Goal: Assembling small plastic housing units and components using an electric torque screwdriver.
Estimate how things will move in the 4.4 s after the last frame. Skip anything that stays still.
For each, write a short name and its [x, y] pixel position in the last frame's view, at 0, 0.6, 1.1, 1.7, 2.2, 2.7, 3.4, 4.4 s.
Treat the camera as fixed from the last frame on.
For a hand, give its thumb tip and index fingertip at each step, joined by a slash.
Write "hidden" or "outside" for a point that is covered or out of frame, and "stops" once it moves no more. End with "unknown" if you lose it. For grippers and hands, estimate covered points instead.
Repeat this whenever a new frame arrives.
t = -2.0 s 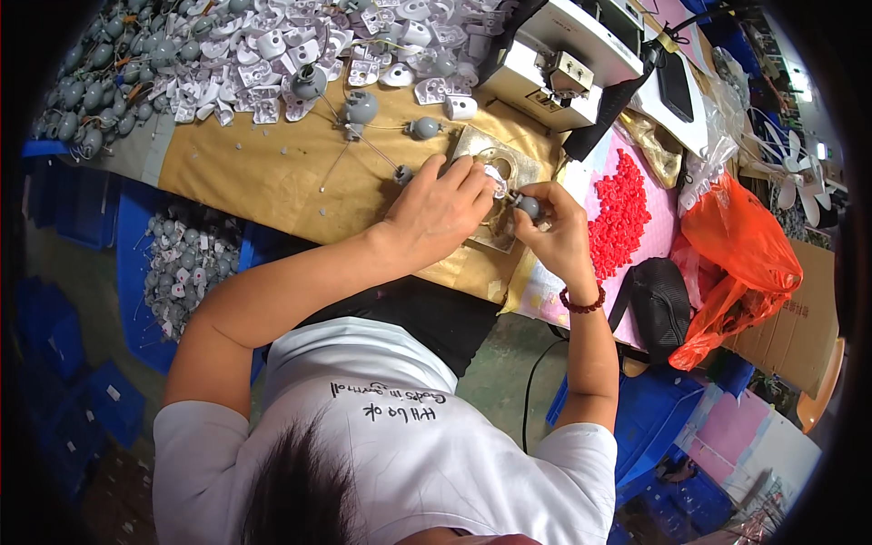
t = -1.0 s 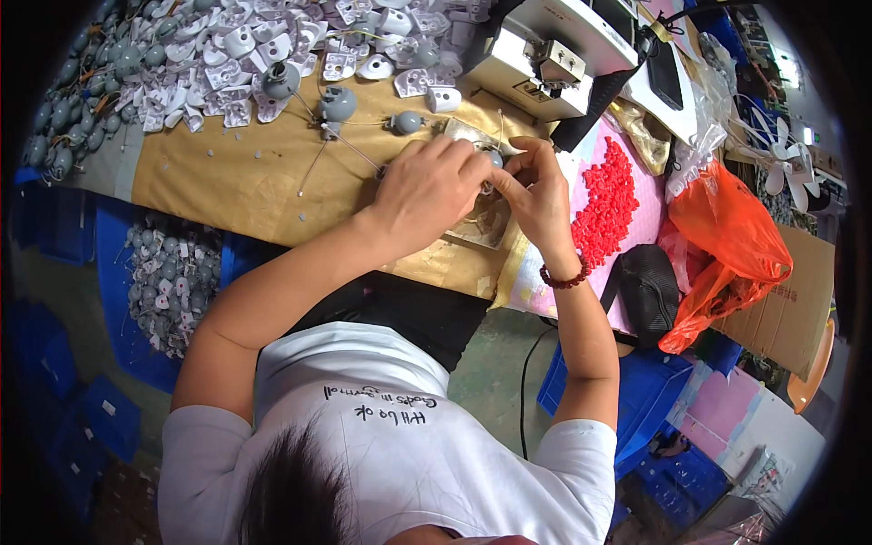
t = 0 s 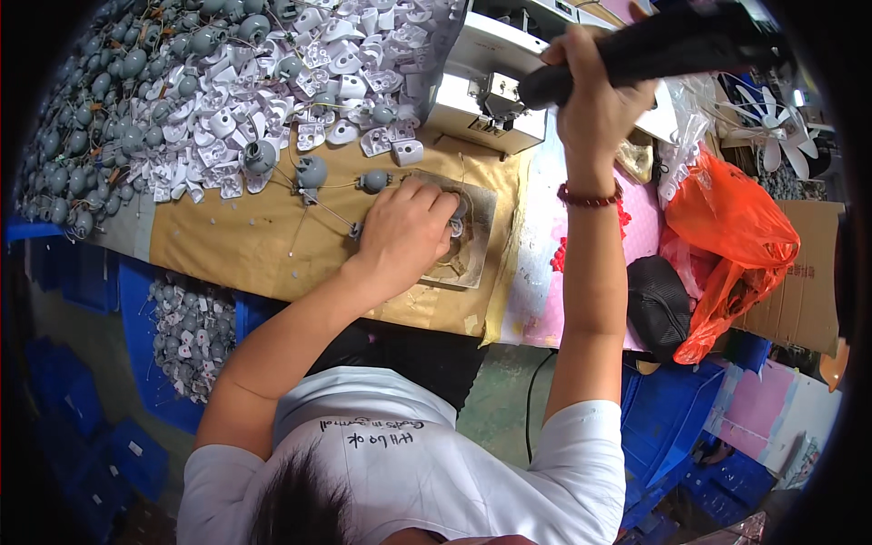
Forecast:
black electric screwdriver: [640, 54] [597, 127] [595, 158] [580, 191] [558, 113] stops
gray ball piece with strings: [459, 207] [456, 212] [448, 214] [450, 212] [462, 221] [364, 302] hidden hidden
white plastic housing: [455, 228] [455, 228] hidden hidden [453, 234] [344, 316] hidden hidden
left hand: [443, 229]/[451, 201] [444, 231]/[446, 203] [440, 229]/[444, 209] [442, 227]/[443, 207] [444, 238]/[451, 212] [343, 325]/[362, 286] [175, 200]/[167, 185] [427, 234]/[429, 201]
right hand: [563, 31]/[587, 10] [483, 154]/[514, 135] [467, 184]/[501, 159] [464, 197]/[483, 180] [541, 161]/[561, 134] [464, 237]/[450, 205] [582, 234]/[580, 223] [523, 224]/[529, 217]

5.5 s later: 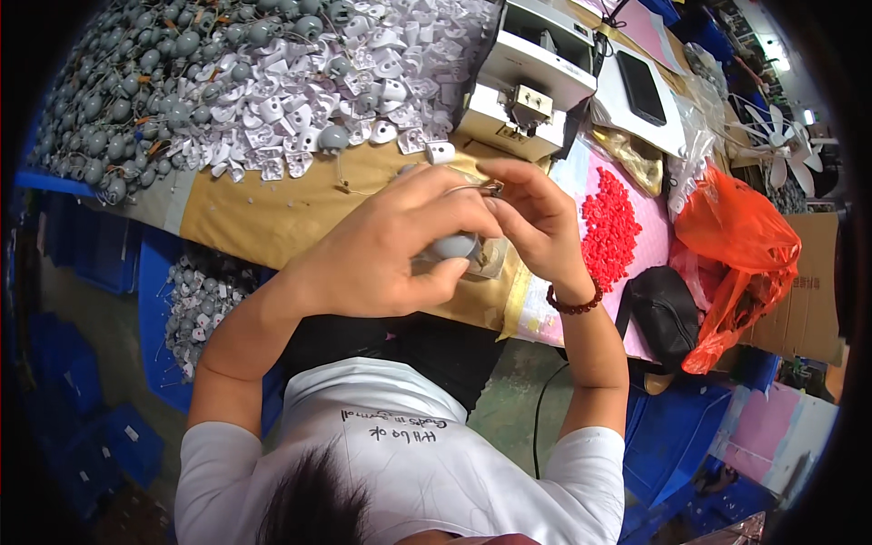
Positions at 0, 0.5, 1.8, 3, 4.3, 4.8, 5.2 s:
black electric screwdriver: [576, 114] [576, 114] [576, 114] [576, 114] [576, 114] [571, 129] [670, 115]
gray ball piece with strings: [454, 245] [427, 268] [425, 259] [514, 244] [481, 200] stops
left hand: [446, 261]/[486, 228] [440, 279]/[443, 261] [434, 268]/[438, 252] [449, 247]/[471, 219] [455, 236]/[465, 215] [467, 220]/[476, 200] [470, 223]/[477, 201]
right hand: [486, 205]/[485, 162] [487, 230]/[477, 215] [483, 239]/[484, 233] [524, 257]/[526, 219] [473, 215]/[495, 198] [568, 100]/[579, 93] [640, 81]/[659, 76]

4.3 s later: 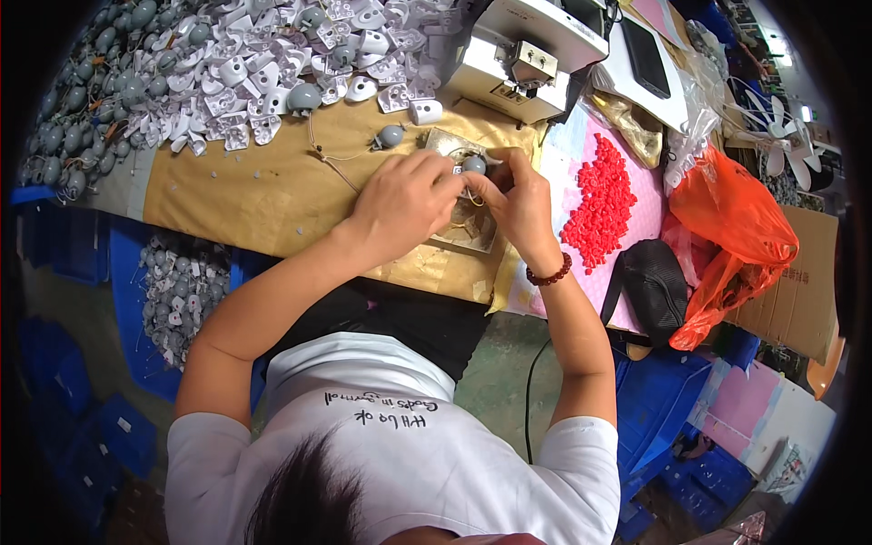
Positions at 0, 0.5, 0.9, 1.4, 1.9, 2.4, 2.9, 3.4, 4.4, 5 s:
black electric screwdriver: [575, 87] [571, 93] [702, 100] [595, 25] [623, 107] [614, 160] [611, 124] [585, 98] stops
gray ball piece with strings: [473, 166] [477, 168] [476, 168] [476, 169] [471, 173] [470, 173] [468, 168] [475, 180] [310, 222] hidden
white plastic housing: [459, 174] [471, 189] [471, 187] [470, 188] [471, 190] [469, 189] [468, 188] [466, 192] [292, 236] hidden
left hand: [443, 205]/[455, 182] [456, 187]/[466, 166] [459, 191]/[468, 166] [459, 188]/[466, 163] [457, 190]/[467, 161] [458, 188]/[467, 168] [458, 189]/[460, 159] [456, 195]/[464, 170] [287, 246]/[315, 206] [271, 139]/[267, 113]
right hand: [462, 181]/[486, 163] [570, 62]/[581, 56] [669, 56]/[687, 54] [542, 18]/[560, 6] [508, 120]/[523, 119] [484, 159]/[527, 109] [500, 137]/[525, 104] [495, 171]/[505, 147] [535, 141]/[518, 134] [518, 221]/[515, 216]

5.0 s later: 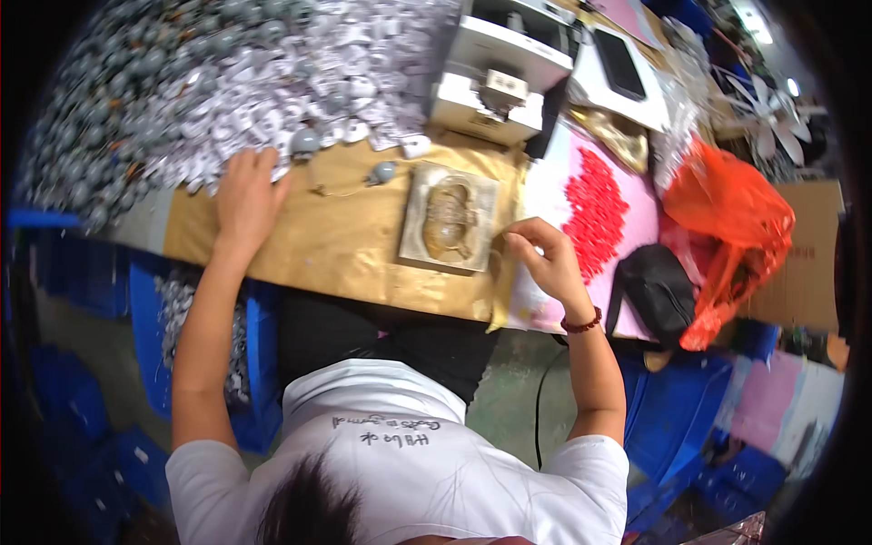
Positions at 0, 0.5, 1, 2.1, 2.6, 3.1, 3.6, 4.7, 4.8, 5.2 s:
gray ball piece with strings: [383, 172] [383, 172] [383, 172] [357, 182] [417, 248] [423, 243] [502, 225] [506, 183] [501, 187] [464, 193]
white plastic housing: hidden [306, 193] [445, 223] [452, 210] stops
left hand: [280, 179]/[275, 156] [306, 200]/[303, 183] [434, 221]/[439, 208] [361, 169]/[360, 160] [438, 258]/[446, 246] [431, 257]/[438, 227] [430, 235]/[453, 209] [430, 231]/[449, 215] stops
right hand: [511, 240]/[507, 236] [570, 202]/[570, 197] [557, 208]/[555, 196] [464, 217]/[479, 181] [480, 239]/[472, 228] [469, 232]/[456, 213] [535, 213]/[535, 185] [508, 192]/[498, 170] [505, 196]/[495, 177] [460, 206]/[480, 191]

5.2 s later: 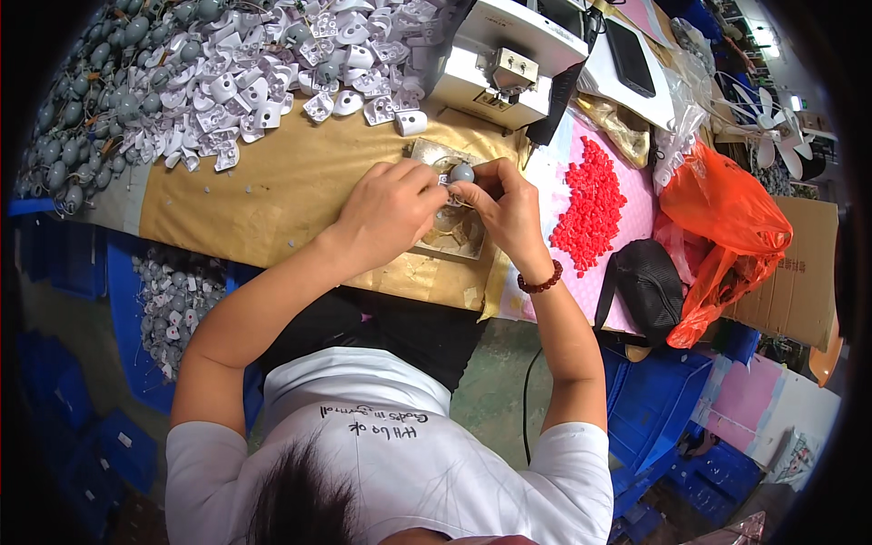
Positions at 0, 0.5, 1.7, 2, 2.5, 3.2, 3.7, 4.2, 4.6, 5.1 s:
black electric screwdriver: [556, 104] [556, 104] [561, 28] [600, 86] [611, 109] [609, 124] [594, 155] [610, 111] [560, 99] [560, 99]
gray ball piece with strings: [461, 174] [460, 180] [458, 180] [458, 178] [455, 181] [455, 179] [455, 178] [459, 175] [460, 189] [214, 257]
white plastic housing: [447, 187] [456, 196] [454, 195] [456, 196] hidden hidden hidden [452, 195] [456, 204] [211, 270]
left hand: [423, 212]/[440, 192] [443, 196]/[452, 173] [446, 197]/[452, 172] [442, 199]/[448, 175] [443, 195]/[452, 173] [443, 197]/[450, 175] [442, 200]/[448, 177] [446, 199]/[452, 170] [442, 209]/[454, 183] [200, 271]/[203, 245]
right hand: [455, 188]/[476, 173] [499, 150]/[514, 125] [516, 18]/[531, 14] [497, 106]/[530, 84] [484, 127]/[510, 118] [477, 144]/[497, 139] [470, 160]/[559, 99] [584, 107]/[595, 96] [468, 165]/[471, 156] [507, 167]/[491, 165]

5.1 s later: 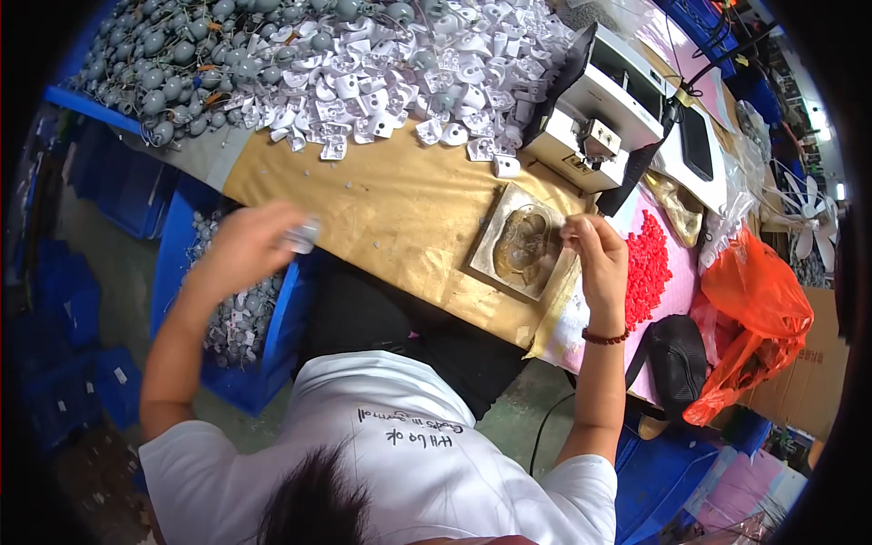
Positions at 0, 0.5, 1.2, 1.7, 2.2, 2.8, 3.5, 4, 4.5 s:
gray ball piece with strings: hidden hidden hidden hidden hidden [482, 287] [483, 260] [567, 264] [592, 241]
left hand: [284, 242]/[296, 219] [341, 155]/[326, 145] [523, 251]/[534, 235] [448, 110]/[457, 93] [448, 16]/[450, 10] [537, 276]/[541, 265] [493, 266]/[506, 243] [499, 260]/[529, 235] [496, 258]/[524, 236]
right hand: [581, 225]/[567, 220] [611, 254]/[613, 249] [618, 237]/[620, 225] [529, 247]/[534, 238] [564, 243]/[579, 220] [564, 255]/[553, 247] [538, 267]/[532, 242] [592, 257]/[592, 234] [579, 249]/[595, 226]

